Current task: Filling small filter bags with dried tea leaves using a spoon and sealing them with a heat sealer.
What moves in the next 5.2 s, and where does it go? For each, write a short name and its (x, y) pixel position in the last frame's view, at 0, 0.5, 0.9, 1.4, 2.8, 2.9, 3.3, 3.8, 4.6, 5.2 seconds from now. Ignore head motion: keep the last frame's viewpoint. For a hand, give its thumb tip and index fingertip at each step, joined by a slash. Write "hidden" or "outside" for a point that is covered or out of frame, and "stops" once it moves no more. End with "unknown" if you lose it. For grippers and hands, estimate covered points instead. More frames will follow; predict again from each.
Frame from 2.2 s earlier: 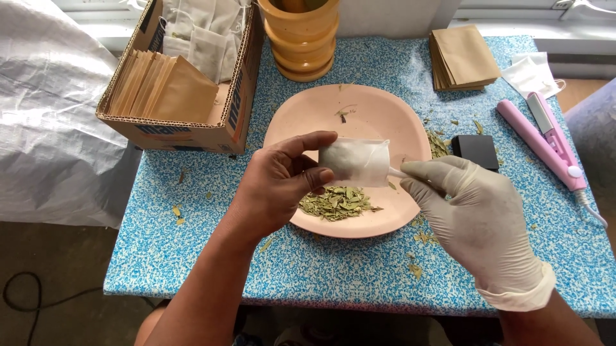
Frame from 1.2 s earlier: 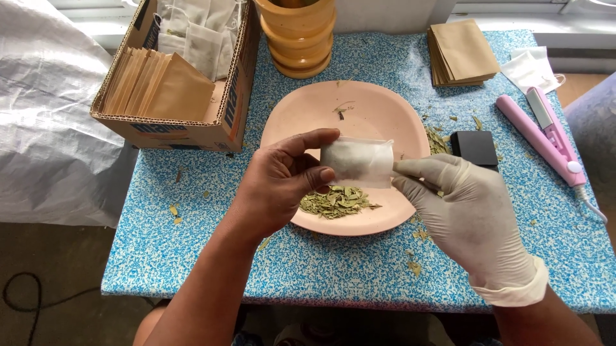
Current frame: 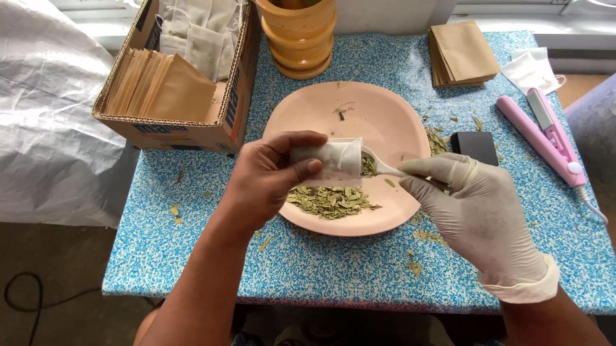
white filter bag with tea leaves: (328, 161) (301, 145) (302, 141) (301, 137) (325, 158) (324, 158) (307, 147) (336, 151) (351, 169) (351, 171)
white plastic spoon: (388, 169) (393, 163) (379, 177) (365, 185) (374, 193) stops
left hand: (322, 169)/(324, 143) (296, 145)/(288, 121) (294, 141)/(287, 119) (292, 136)/(283, 119) (326, 155)/(320, 132) (325, 155)/(321, 132) (310, 147)/(305, 123) (329, 154)/(322, 136) (349, 170)/(346, 161) (353, 175)/(349, 164)
right hand: (399, 186)/(399, 163) (406, 180)/(405, 159) (391, 187)/(392, 175) (377, 195)/(378, 180) (355, 174)/(353, 160) (356, 174)/(354, 160) (358, 176)/(356, 161) (364, 170)/(365, 159) stops

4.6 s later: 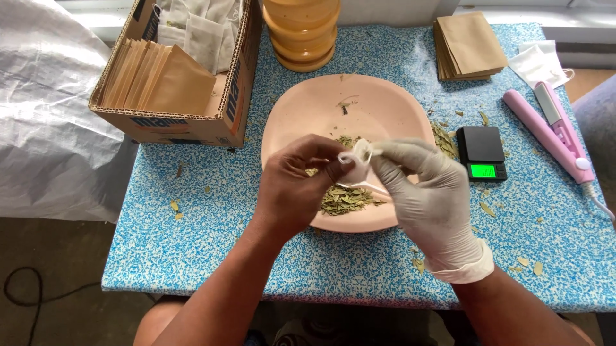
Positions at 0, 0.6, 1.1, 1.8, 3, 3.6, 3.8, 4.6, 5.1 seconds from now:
white filter bag with tea leaves: (354, 164) (354, 167) (355, 166) (359, 167) (328, 146) stops
left hand: (352, 165)/(349, 157) (356, 171)/(352, 160) (345, 159)/(339, 147) (350, 164)/(346, 150) (337, 153)/(332, 133) (334, 155)/(330, 136) (333, 154)/(329, 133) (330, 151)/(325, 131) (329, 154)/(324, 131)
right hand: (371, 162)/(372, 148) (371, 165)/(369, 151) (374, 166)/(375, 153) (373, 167)/(371, 152) (504, 143)/(494, 120) (500, 145)/(484, 126) (502, 147)/(484, 125) (508, 148)/(489, 124) (526, 156)/(506, 137)

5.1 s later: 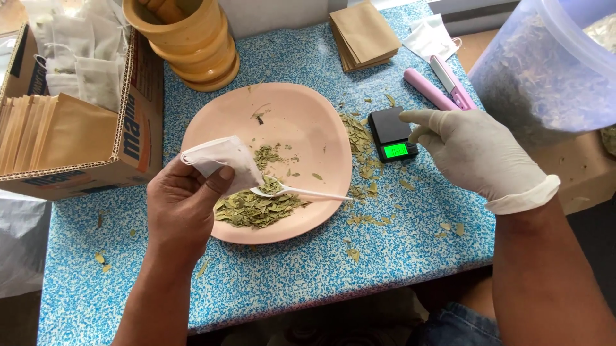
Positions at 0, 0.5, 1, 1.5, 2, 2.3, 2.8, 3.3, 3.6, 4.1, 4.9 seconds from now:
white filter bag with tea leaves: (225, 164) (227, 165) (227, 167) (245, 172) (264, 176) (267, 176) (274, 175) (371, 102) (390, 105) (390, 113) (390, 115)
left hand: (231, 172)/(224, 149) (234, 172)/(226, 151) (233, 172)/(227, 150) (253, 178)/(248, 160) (270, 184)/(267, 165) (272, 184)/(268, 169) (280, 187)/(274, 163) (268, 183)/(263, 162) stops
right hand: (417, 130)/(402, 115) (416, 134)/(399, 118) (415, 134)/(398, 120) (366, 148)/(356, 125) (294, 188)/(291, 160) (293, 191)/(291, 167) (298, 190)/(296, 161) (388, 124)/(389, 96) (406, 119)/(407, 99) (404, 124)/(404, 105) (422, 104)/(417, 103)

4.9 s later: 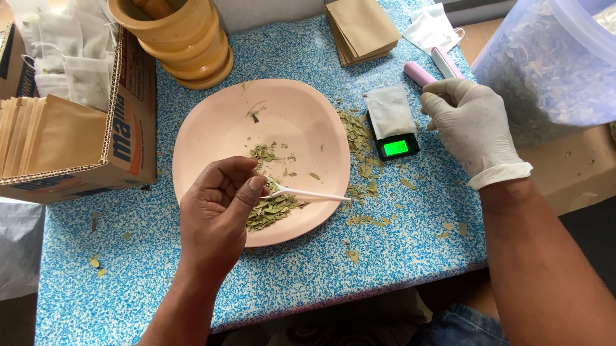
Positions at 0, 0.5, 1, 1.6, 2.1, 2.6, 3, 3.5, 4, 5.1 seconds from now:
white filter bag with tea leaves: (390, 111) (390, 111) (390, 111) (390, 111) (390, 111) (390, 111) (390, 112) (392, 107) (319, 125) (171, 162)
white plastic spoon: (300, 193) (300, 193) (300, 193) (300, 193) (300, 193) (300, 193) (300, 193) (300, 193) (300, 193) (285, 191)
left hand: (261, 182)/(257, 163) (262, 183)/(259, 164) (263, 182)/(259, 164) (263, 182)/(260, 164) (262, 182)/(260, 164) (262, 182)/(259, 164) (261, 183)/(258, 164) (261, 181)/(257, 162) (258, 181)/(254, 157) (165, 163)/(170, 152)
right hand: (423, 99)/(418, 97) (423, 98)/(418, 98) (424, 98)/(418, 99) (423, 99)/(417, 99) (422, 101)/(416, 100) (414, 105)/(413, 99) (404, 110)/(409, 98) (414, 110)/(408, 85) (343, 130)/(335, 102) (283, 196)/(290, 183)

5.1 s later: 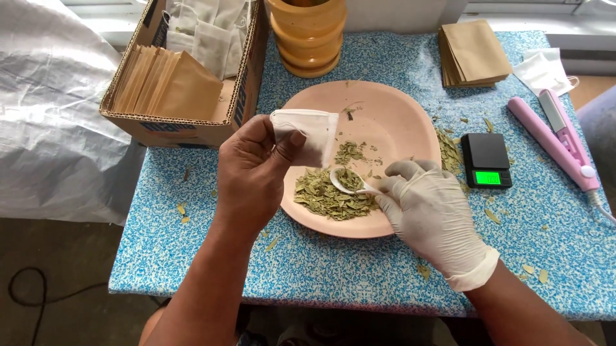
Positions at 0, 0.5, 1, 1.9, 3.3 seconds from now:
white filter bag with tea leaves: (306, 136) (308, 137) (336, 164) (346, 171) (358, 175)
white plastic spoon: (372, 190) (368, 181) (406, 143) (391, 172) hidden
left hand: (302, 136)/(304, 127) (304, 136)/(304, 133) (322, 160)/(319, 168) (333, 190)/(336, 149) (336, 178)/(338, 153)
right hand: (370, 194)/(377, 184) (379, 188)/(382, 180) (418, 159)/(428, 142) (408, 181)/(409, 162) (395, 191)/(392, 177)

